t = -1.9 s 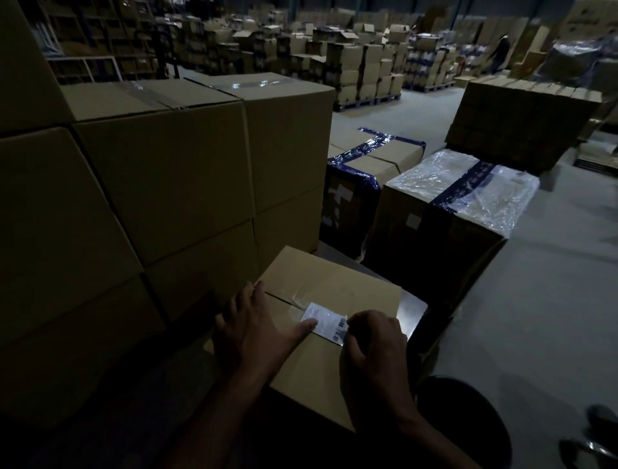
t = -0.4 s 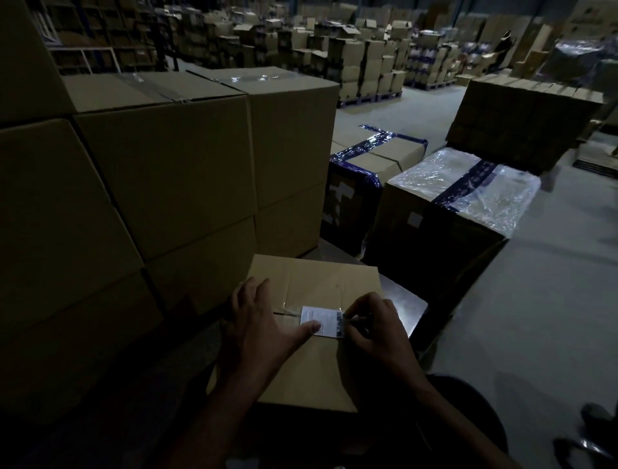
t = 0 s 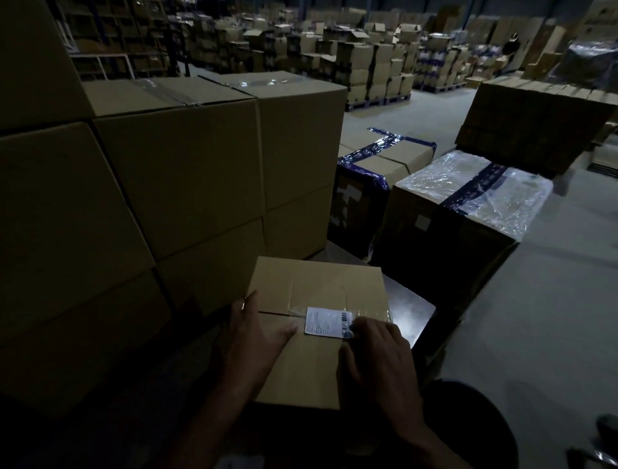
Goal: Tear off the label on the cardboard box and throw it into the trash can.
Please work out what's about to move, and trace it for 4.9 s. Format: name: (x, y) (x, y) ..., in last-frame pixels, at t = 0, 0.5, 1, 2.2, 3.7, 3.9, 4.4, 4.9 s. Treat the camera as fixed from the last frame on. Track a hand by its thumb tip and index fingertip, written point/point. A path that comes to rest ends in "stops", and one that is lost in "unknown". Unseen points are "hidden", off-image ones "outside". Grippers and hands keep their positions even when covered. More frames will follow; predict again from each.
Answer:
brown cardboard box: (314, 338) (319, 339) (316, 339) (318, 338) (317, 342) (317, 346) (329, 361) (331, 360)
white barcode label: (328, 323) (328, 310) (327, 309) (328, 315) (328, 315) (328, 315) (324, 324) (321, 324)
left hand: (294, 322)/(253, 287) (307, 335)/(254, 282) (320, 314)/(275, 273) (305, 296)/(263, 257) (312, 318)/(265, 280) (290, 321)/(244, 286) (316, 326)/(265, 271) (320, 330)/(283, 270)
right hand: (342, 351)/(349, 337) (346, 316)/(350, 306) (348, 321)/(352, 309) (347, 334)/(353, 323) (352, 335)/(358, 317) (346, 317)/(351, 307) (336, 311)/(340, 302) (333, 325)/(338, 308)

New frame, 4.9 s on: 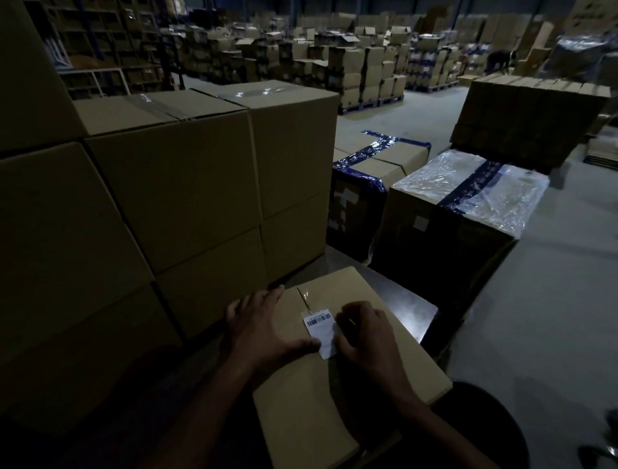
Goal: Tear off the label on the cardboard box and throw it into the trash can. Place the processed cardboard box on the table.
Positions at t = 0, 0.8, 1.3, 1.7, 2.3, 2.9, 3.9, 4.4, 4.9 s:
brown cardboard box: (333, 367) (328, 359) (327, 359) (326, 357) (326, 357) (328, 358) (314, 356) (323, 360) (323, 360)
white barcode label: (322, 333) (315, 326) (313, 327) (312, 326) (312, 324) (316, 326) (422, 314) (531, 382) (539, 406)
left hand: (321, 339)/(282, 279) (317, 341)/(266, 287) (320, 342)/(264, 294) (320, 344)/(264, 296) (318, 342)/(263, 292) (316, 338)/(267, 295) (340, 322)/(326, 300) (521, 384)/(507, 365) (514, 399)/(492, 367)
right hand: (334, 332)/(338, 315) (334, 345)/(336, 326) (336, 341)/(345, 320) (335, 332)/(344, 317) (325, 327)/(333, 307) (321, 335)/(335, 318) (408, 330)/(405, 324) (514, 398)/(511, 403) (528, 427)/(535, 430)

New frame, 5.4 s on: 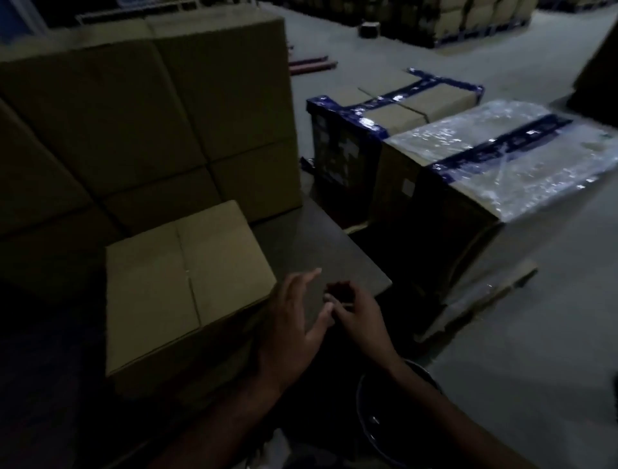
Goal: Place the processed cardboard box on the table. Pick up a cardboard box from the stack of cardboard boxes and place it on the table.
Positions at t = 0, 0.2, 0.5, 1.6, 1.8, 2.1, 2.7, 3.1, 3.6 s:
brown cardboard box: (188, 305) (188, 305) (204, 299) outside outside outside outside outside outside
left hand: (331, 300)/(320, 269) (247, 286)/(227, 262) (171, 314)/(122, 310) unknown
right hand: (325, 299)/(326, 290) (267, 278)/(276, 258) (241, 291)/(262, 257) outside outside outside outside outside outside

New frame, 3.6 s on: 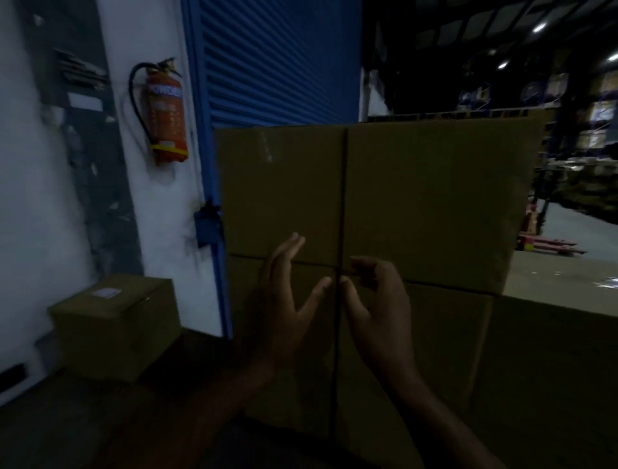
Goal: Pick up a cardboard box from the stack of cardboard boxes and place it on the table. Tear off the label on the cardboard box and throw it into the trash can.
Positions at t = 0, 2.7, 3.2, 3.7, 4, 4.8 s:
brown cardboard box: (116, 324) (71, 386) outside outside outside outside
white barcode label: (106, 292) (106, 292) (106, 292) (106, 292) (106, 292) outside
left hand: (329, 277)/(302, 237) (53, 397)/(50, 380) outside outside outside outside

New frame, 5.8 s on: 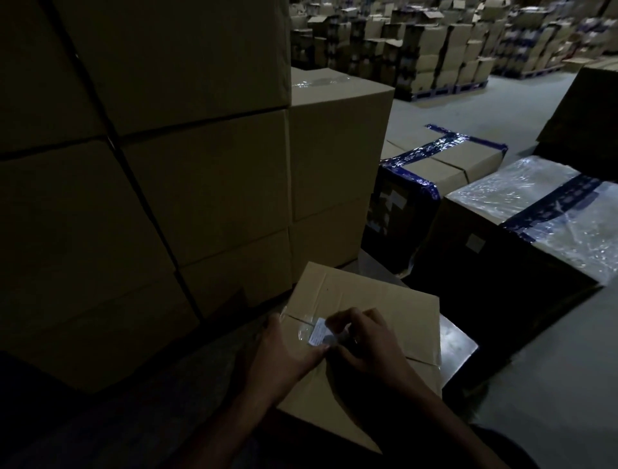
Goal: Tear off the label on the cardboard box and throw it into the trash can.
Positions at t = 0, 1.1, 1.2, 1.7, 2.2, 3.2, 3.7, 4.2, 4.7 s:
brown cardboard box: (359, 358) (351, 341) (352, 343) (373, 347) (371, 346) (367, 348) (372, 345) (379, 346) (382, 340)
white barcode label: (326, 335) (343, 326) (343, 326) (353, 331) (357, 331) (409, 350) (409, 350) (419, 341) (414, 319)
left hand: (340, 341)/(296, 310) (309, 314)/(296, 306) (311, 327)/(288, 314) (344, 331)/(302, 268) (341, 334)/(303, 269) (338, 331)/(286, 288) (352, 352)/(299, 292) (362, 338)/(353, 258) (367, 318)/(319, 264)
right hand: (328, 346)/(330, 326) (384, 343)/(377, 332) (386, 320)/(376, 309) (362, 333)/(366, 326) (369, 336)/(376, 330) (385, 339)/(395, 331) (392, 317)/(390, 308) (382, 354)/(392, 344) (399, 327)/(409, 314)

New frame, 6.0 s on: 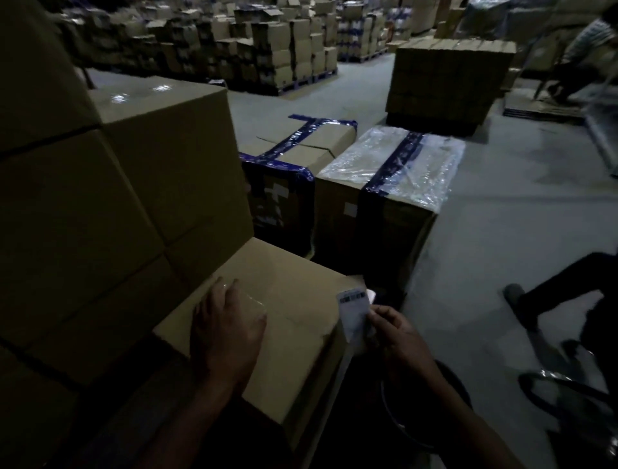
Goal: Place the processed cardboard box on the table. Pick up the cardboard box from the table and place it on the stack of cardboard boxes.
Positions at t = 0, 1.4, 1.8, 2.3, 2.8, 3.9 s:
brown cardboard box: (266, 334) (328, 324) (315, 329) (420, 222) outside outside
left hand: (264, 314)/(238, 282) (396, 306)/(369, 289) (308, 366)/(228, 380) (389, 281)/(292, 262) (350, 11)/outside outside
right hand: (366, 312)/(359, 312) (382, 299)/(381, 291) (337, 289)/(330, 271) (420, 194)/(406, 166) outside outside

